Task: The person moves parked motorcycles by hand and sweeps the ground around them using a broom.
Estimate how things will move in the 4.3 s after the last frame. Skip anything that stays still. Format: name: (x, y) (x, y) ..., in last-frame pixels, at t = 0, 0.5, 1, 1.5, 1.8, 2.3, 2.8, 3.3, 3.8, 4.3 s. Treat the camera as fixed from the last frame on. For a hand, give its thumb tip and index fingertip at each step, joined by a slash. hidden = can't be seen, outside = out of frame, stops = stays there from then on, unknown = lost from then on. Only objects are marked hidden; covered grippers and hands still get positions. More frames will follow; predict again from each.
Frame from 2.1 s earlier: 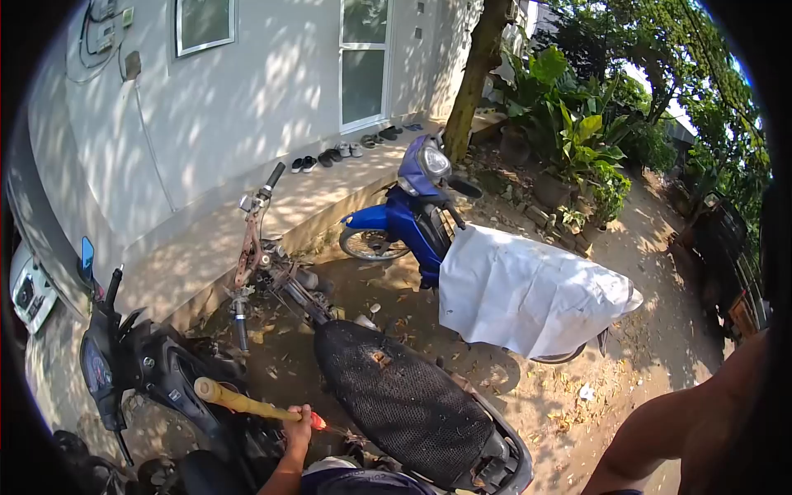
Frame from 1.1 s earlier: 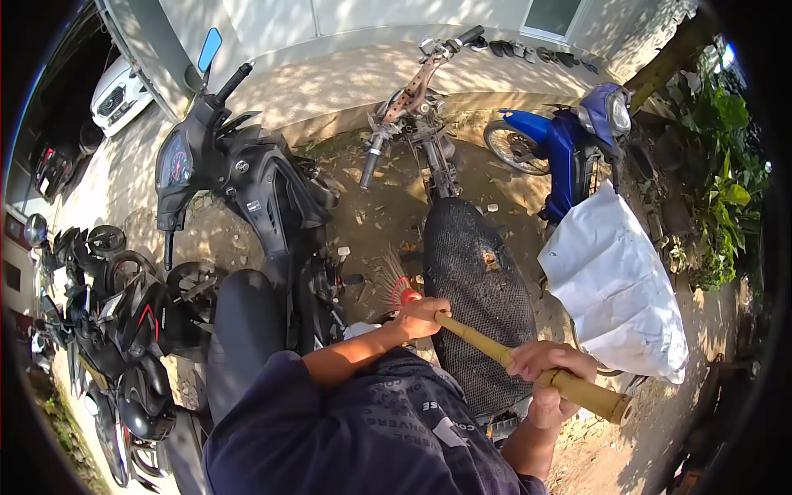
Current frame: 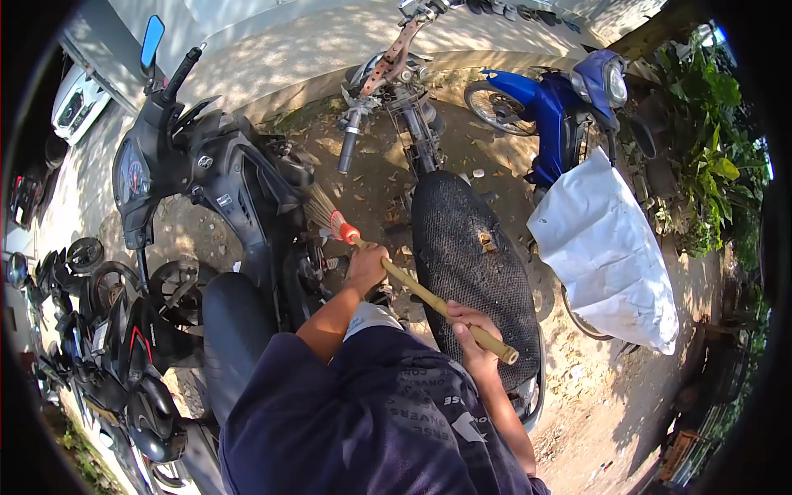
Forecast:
broom with bamboo handle and red head: (387, 265) (403, 243) (371, 271) (343, 229) (350, 268) (347, 255) (350, 256) (351, 250) (389, 284) (401, 327)
left hand: (389, 261)/(387, 261) (412, 244)/(414, 240) (395, 273)/(386, 267) (370, 222)/(359, 211) (379, 268)/(370, 262) (372, 250)/(364, 245) (376, 246)/(367, 247) (381, 238)/(365, 240) (417, 285)/(407, 279) (412, 317)/(404, 313)
right hand: (459, 328)/(461, 322) (466, 365)/(481, 357) (360, 382)/(377, 364) (333, 345)/(348, 334) (316, 372)/(334, 357) (309, 350)/(328, 339) (308, 370)/(335, 362) (336, 400)/(369, 380) (452, 472)/(455, 427) (410, 440)/(418, 428)

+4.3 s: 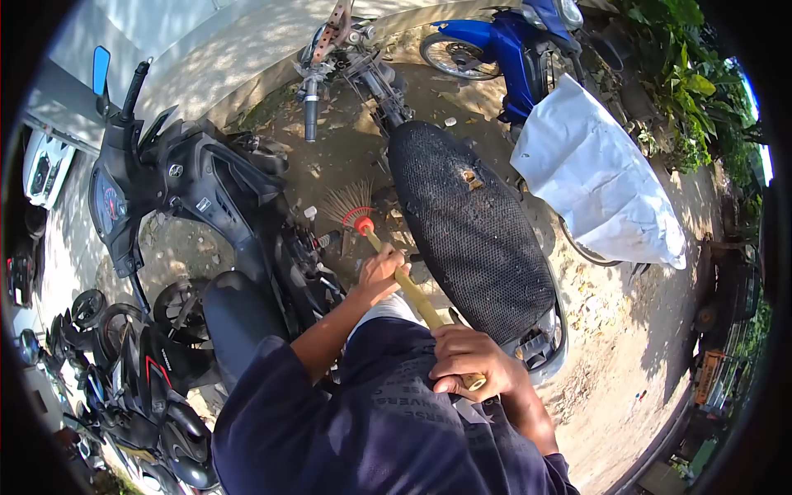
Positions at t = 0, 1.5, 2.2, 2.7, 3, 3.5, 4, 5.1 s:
broom with bamboo handle and red head: (400, 275) (485, 419) (483, 425) (491, 432) (473, 415) (486, 453) (443, 343) (200, 55)
left hand: (412, 268)/(402, 265) (479, 388)/(478, 380) (487, 391)/(474, 385) (491, 395)/(475, 393) (470, 381)/(460, 380) (482, 404)/(464, 403) (455, 300)/(435, 303) (227, 52)/(219, 66)
right hand: (434, 392)/(441, 377) outside/(538, 492) outside outside (502, 486)/(507, 484) outside outside/(527, 475) (471, 167)/(475, 143)

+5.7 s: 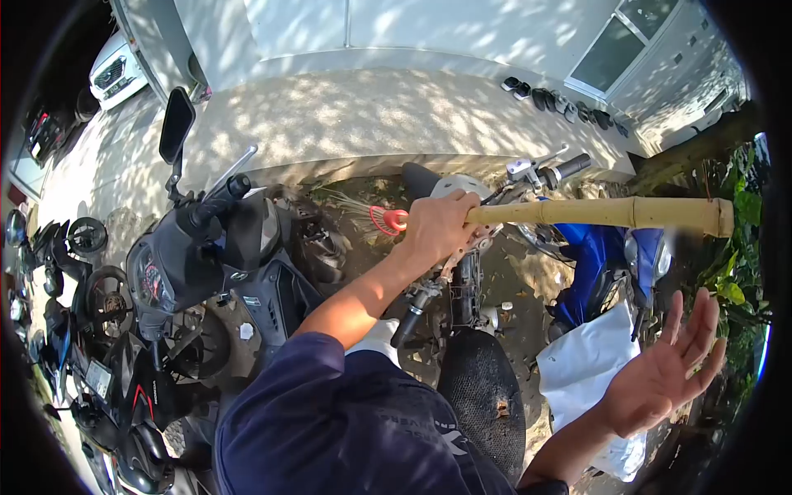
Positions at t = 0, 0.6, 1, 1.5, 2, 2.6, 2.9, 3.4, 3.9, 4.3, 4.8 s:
broom with bamboo handle and red head: (476, 215) (403, 155) (391, 196) (385, 176) (394, 180) (393, 183) (396, 193) (393, 203) (395, 221) (387, 229) (388, 248)
left hand: (476, 215)/(472, 206) (433, 183)/(415, 184) (400, 205)/(389, 209) (402, 195)/(390, 199) (411, 203)/(399, 205) (408, 197)/(397, 203) (418, 217)/(406, 220) (420, 230)/(409, 229) (419, 241)/(409, 240) (404, 245)/(402, 238) (406, 257)/(404, 252)
right hand: (667, 419)/(722, 334) (601, 112)/(566, 121) (441, 204)/(441, 219) (444, 205)/(447, 221) (467, 196)/(471, 220) (407, 229)/(430, 224) (396, 234)/(422, 229) (379, 247)/(405, 243) (371, 265)/(396, 267) (348, 292)/(370, 292) (343, 301)/(360, 297)

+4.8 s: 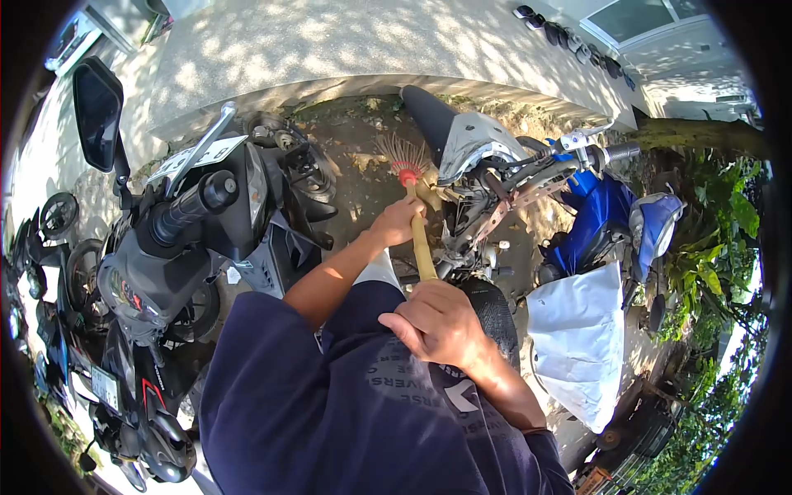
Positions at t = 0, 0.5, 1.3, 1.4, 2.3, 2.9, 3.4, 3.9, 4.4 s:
broom with bamboo handle and red head: (418, 224) (425, 245) (458, 275) (468, 274) (442, 257) (407, 353) (436, 358) (429, 338) (457, 379)
left hand: (426, 218)/(424, 211) (428, 238)/(429, 229) (439, 259)/(439, 250) (447, 256)/(449, 247) (415, 261)/(416, 252) (392, 319)/(395, 310) (430, 337)/(427, 332) (426, 318)/(422, 312) (458, 356)/(447, 352)
right hand: (388, 324)/(409, 320) (400, 373)/(424, 366) (507, 445)/(513, 423) (524, 456)/(528, 441) (468, 425)/(478, 404) (401, 473)/(402, 459) (452, 430)/(453, 406) (458, 437)/(457, 418) (489, 476)/(490, 464)

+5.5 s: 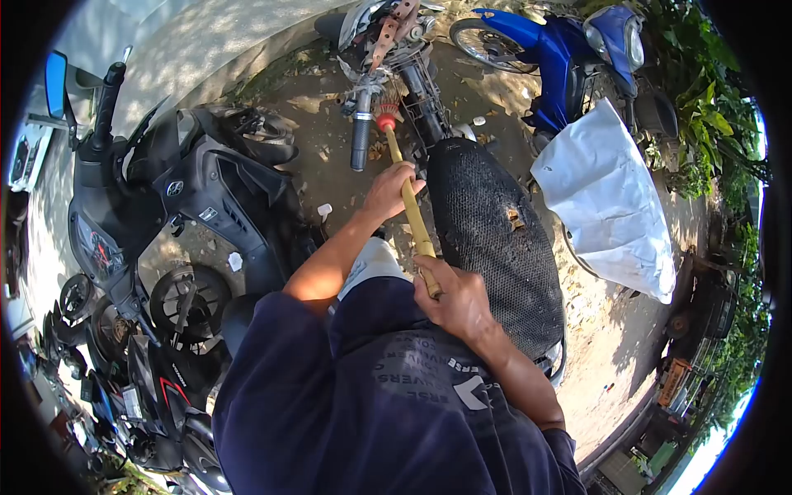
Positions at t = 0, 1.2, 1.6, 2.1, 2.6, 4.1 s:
broom with bamboo handle and red head: (407, 189) (411, 170) (384, 216) (396, 193) (401, 249) (490, 294)
left hand: (425, 185)/(415, 177) (418, 169)/(415, 167) (411, 208)/(400, 202) (414, 186)/(404, 182) (419, 249)/(404, 242) (495, 274)/(473, 278)
right hand: (419, 279)/(424, 259) (418, 246)/(427, 217) (383, 329)/(390, 312) (418, 296)/(432, 271) (400, 366)/(418, 344) (593, 466)/(581, 426)

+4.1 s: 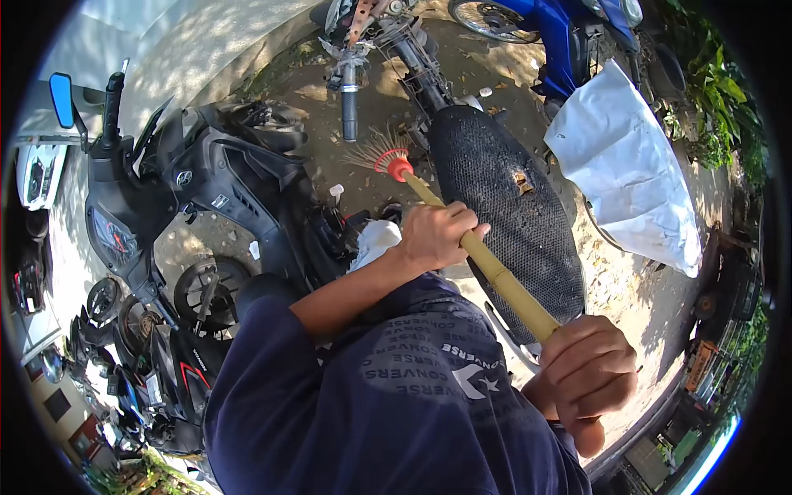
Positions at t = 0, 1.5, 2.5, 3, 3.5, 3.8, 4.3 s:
broom with bamboo handle and red head: (468, 240) (443, 280) (314, 314) (345, 289) (382, 374) (427, 359) (475, 388)
left hand: (487, 229)/(463, 233) (447, 235)/(434, 233) (338, 259)/(329, 269) (368, 257)/(361, 261) (382, 311)/(373, 319) (425, 305)/(416, 311) (461, 341)/(456, 341)
right hand: (588, 456)/(577, 400) (457, 390)/(453, 388) (326, 474)/(314, 466) (325, 396)/(315, 393) (378, 494)/outside (413, 453)/(418, 450) (473, 467)/(478, 458)

